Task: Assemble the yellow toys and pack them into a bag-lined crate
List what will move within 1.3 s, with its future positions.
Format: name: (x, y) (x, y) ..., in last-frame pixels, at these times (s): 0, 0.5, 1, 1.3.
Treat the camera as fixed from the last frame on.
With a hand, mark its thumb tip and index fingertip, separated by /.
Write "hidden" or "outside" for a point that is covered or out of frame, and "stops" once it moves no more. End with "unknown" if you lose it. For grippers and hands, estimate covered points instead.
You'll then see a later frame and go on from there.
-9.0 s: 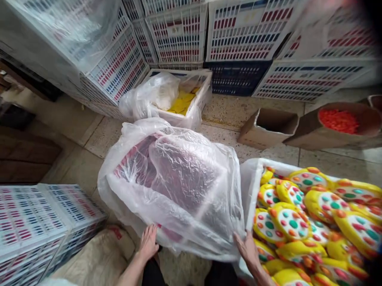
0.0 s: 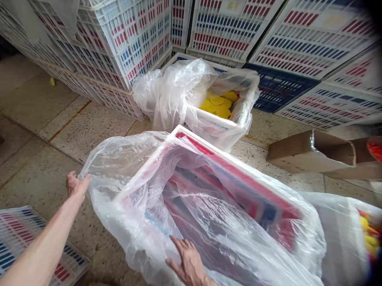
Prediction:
large translucent plastic liner bag: (200, 214) (187, 205) (175, 191) (174, 192)
left hand: (91, 171)/(81, 168) (141, 178)/(139, 170) (147, 169)/(142, 160) (146, 167)/(143, 162)

